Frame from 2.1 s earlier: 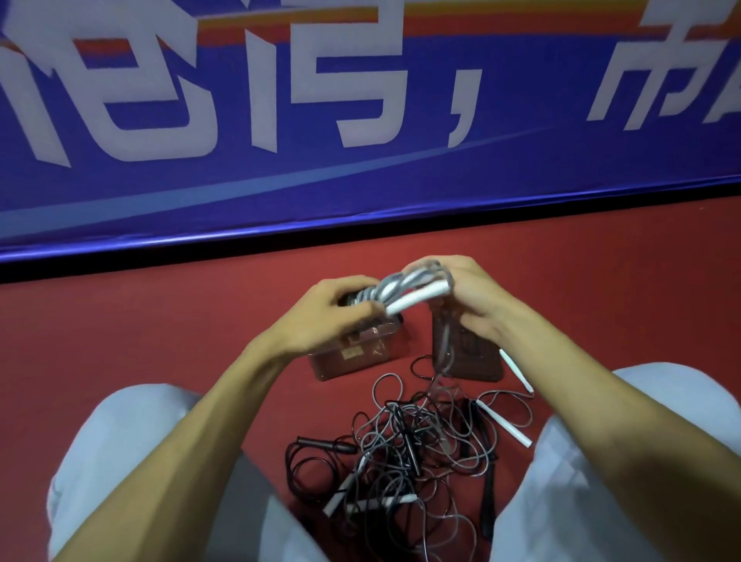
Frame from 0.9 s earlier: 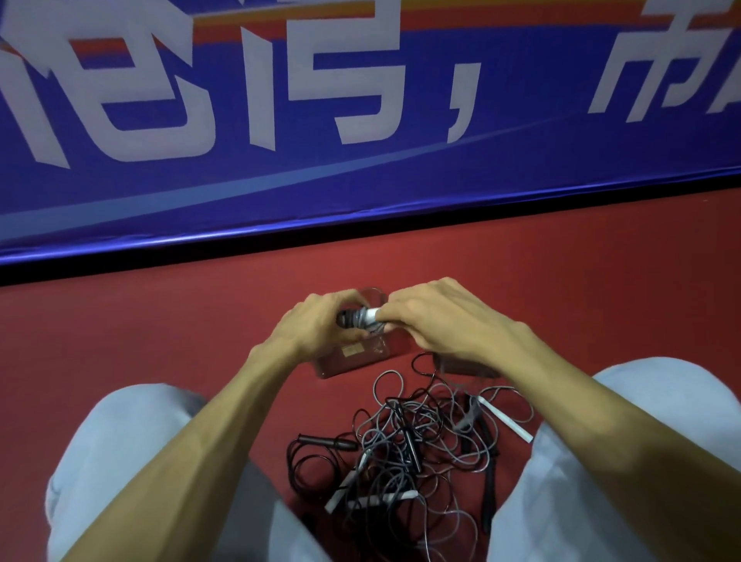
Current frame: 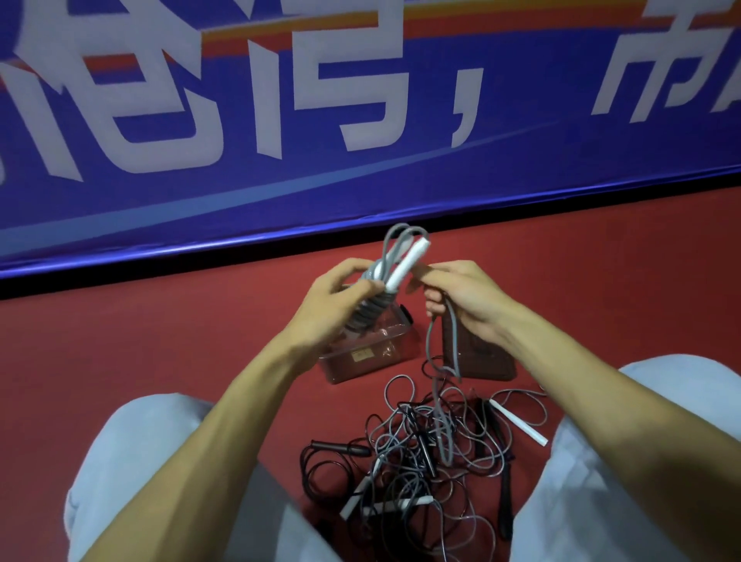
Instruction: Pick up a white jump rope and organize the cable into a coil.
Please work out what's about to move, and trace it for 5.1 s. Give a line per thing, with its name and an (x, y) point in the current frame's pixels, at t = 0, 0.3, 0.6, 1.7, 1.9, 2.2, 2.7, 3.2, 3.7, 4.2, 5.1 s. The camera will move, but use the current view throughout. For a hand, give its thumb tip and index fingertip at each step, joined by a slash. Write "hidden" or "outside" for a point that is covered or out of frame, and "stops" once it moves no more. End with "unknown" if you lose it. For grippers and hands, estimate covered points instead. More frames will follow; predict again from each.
white-handled jump rope with grey cord: (384, 287) (358, 274) (360, 276) (408, 306) (393, 291) (391, 295) (352, 291) (406, 345) (405, 315) (373, 297) (412, 355)
left hand: (378, 288)/(388, 273) (359, 262)/(366, 247) (371, 272)/(368, 263) (419, 317)/(421, 313) (397, 288)/(404, 259) (398, 261)/(416, 276) (363, 280)/(361, 275) (401, 362)/(415, 338) (421, 331)/(426, 318) (378, 279)/(386, 260) (415, 375)/(419, 355)
right hand: (410, 271)/(405, 289) (384, 317)/(373, 309) (412, 309)/(410, 312) (420, 281)/(420, 287) (418, 267)/(414, 292) (412, 279)/(415, 302) (406, 318)/(411, 323) (406, 300)/(404, 298) (417, 280)/(420, 281) (400, 282)/(399, 310) (402, 313)/(400, 315)

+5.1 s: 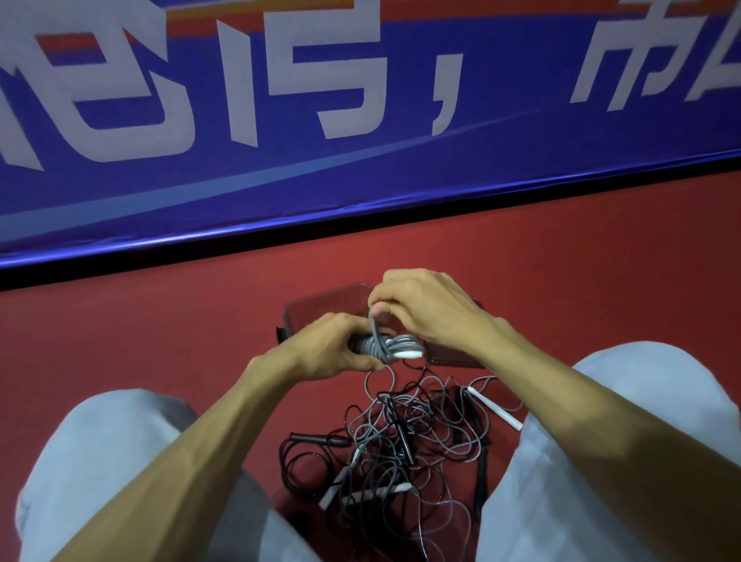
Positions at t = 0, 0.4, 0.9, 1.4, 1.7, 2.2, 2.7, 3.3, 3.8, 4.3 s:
white-handled jump rope with grey cord: (381, 346) (374, 326) (349, 300) (323, 302) (343, 314) (344, 314) (350, 310) (350, 312) (351, 299) (354, 306)
left hand: (385, 367)/(389, 346) (397, 337)/(392, 333) (363, 279)/(376, 270) (341, 274)/(351, 272) (363, 280)/(376, 285) (357, 278)/(373, 286) (358, 274)/(377, 273) (370, 273)/(382, 285) (371, 297)/(373, 288) (361, 309)/(366, 295)
right hand: (369, 304)/(369, 307) (375, 283)/(374, 286) (379, 278)/(381, 318) (368, 282)/(349, 259) (383, 250)/(385, 255) (378, 254)/(359, 240) (379, 266)/(376, 256) (376, 268)/(379, 272) (372, 284)/(368, 275) (387, 242)/(383, 260)

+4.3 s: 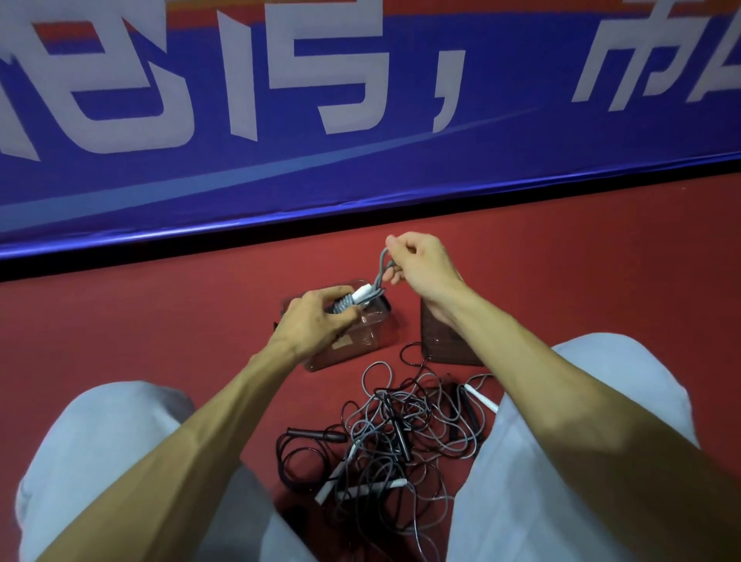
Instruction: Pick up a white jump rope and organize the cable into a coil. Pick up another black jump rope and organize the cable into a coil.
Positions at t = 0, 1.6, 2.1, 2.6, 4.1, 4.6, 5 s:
white-handled jump rope with grey cord: (353, 301) (233, 477) (236, 484) (236, 484) hidden hidden hidden
black jump rope: (310, 447) (307, 450) (320, 380) (375, 262) (355, 303) (329, 282) (270, 265)
left hand: (360, 305)/(365, 291) (240, 480)/(216, 477) (275, 381)/(281, 382) (379, 270)/(372, 265) (371, 303)/(369, 303) (353, 268)/(352, 271) (289, 235)/(290, 238)
right hand: (387, 238)/(382, 257) (298, 437)/(302, 431) (308, 362)/(311, 354) (371, 241)/(381, 239) (419, 225)/(406, 222) (410, 218)/(395, 234) (344, 324)/(328, 322)

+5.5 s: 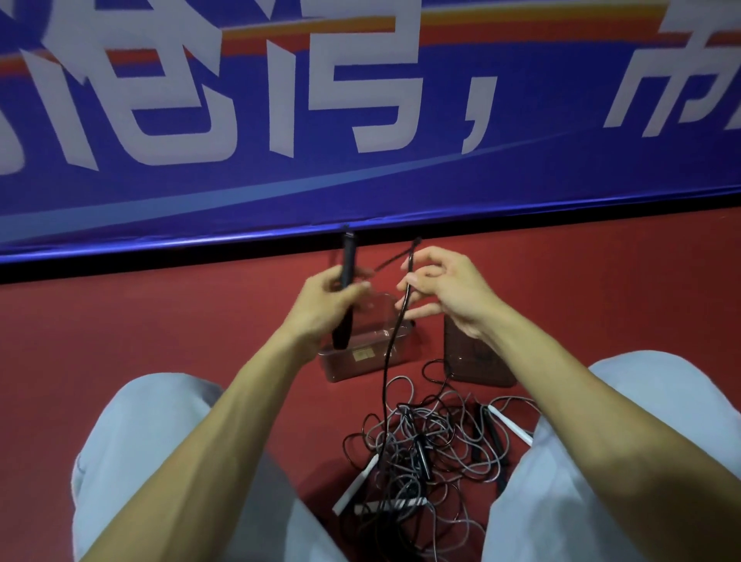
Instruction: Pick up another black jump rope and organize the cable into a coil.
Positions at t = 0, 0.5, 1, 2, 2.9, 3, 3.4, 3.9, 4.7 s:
black jump rope: (350, 292) (379, 303) (330, 273) (404, 324) (313, 274) (330, 287) (399, 311) (373, 290) (315, 286)
left hand: (369, 287)/(372, 275) (400, 305)/(400, 306) (345, 246)/(345, 244) (425, 327)/(425, 327) (318, 247)/(323, 247) (347, 266)/(345, 262) (413, 320)/(413, 321) (395, 277)/(397, 274) (327, 265)/(324, 260)
right hand: (408, 279)/(402, 272) (446, 253)/(444, 248) (384, 333)/(373, 329) (450, 251)/(448, 244) (387, 300)/(382, 299) (402, 283)/(394, 279) (442, 242)/(431, 236) (445, 230)/(436, 237) (403, 274)/(393, 260)

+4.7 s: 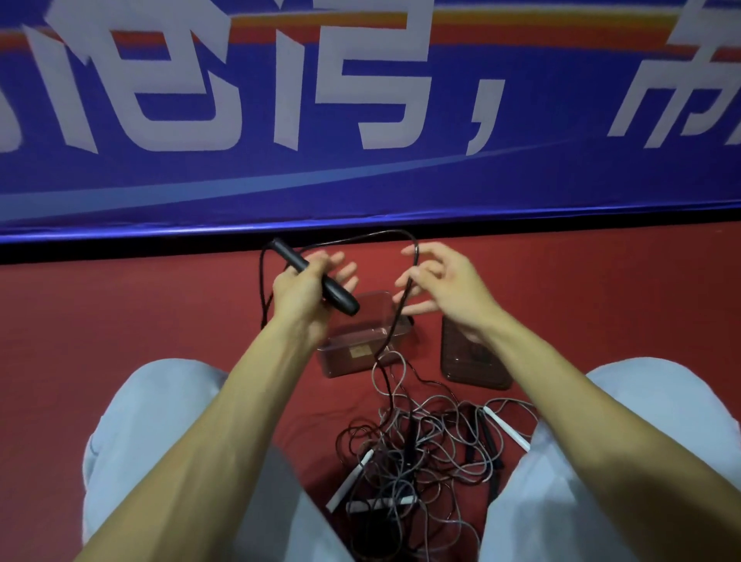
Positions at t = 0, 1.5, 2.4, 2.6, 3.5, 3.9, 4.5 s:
black jump rope: (322, 280) (322, 276) (401, 315) (383, 299) (347, 289) (393, 306) (333, 269)
left hand: (335, 260)/(332, 255) (325, 244)/(328, 244) (427, 325)/(433, 318) (412, 290)/(414, 284) (356, 256)/(366, 262) (415, 307)/(423, 301) (344, 231)/(346, 233)
right hand: (411, 272)/(402, 259) (396, 324)/(386, 325) (473, 244)/(484, 234) (462, 247)/(458, 245) (430, 271)/(423, 263) (451, 240)/(452, 229) (408, 329)/(387, 322)

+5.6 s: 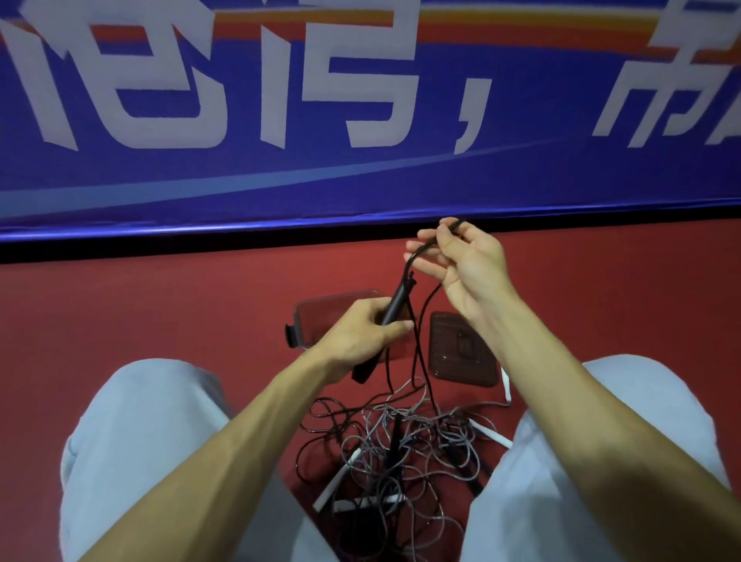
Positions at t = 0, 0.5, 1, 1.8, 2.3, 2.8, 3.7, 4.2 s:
black jump rope: (390, 319) (353, 281) (300, 261) (375, 310) (330, 279) (347, 290) (384, 304) (400, 289)
left hand: (412, 322)/(406, 324) (373, 257)/(370, 261) (300, 220)/(304, 231) (394, 301)/(397, 304) (337, 239)/(339, 240) (344, 252)/(348, 255) (377, 313)/(369, 297) (388, 317)/(397, 303)
right hand: (438, 227)/(439, 227) (434, 254)/(417, 262) (397, 315)/(382, 313) (421, 242)/(425, 236) (381, 300)/(371, 310) (393, 276)/(390, 270) (390, 274)/(421, 309) (439, 233)/(450, 275)

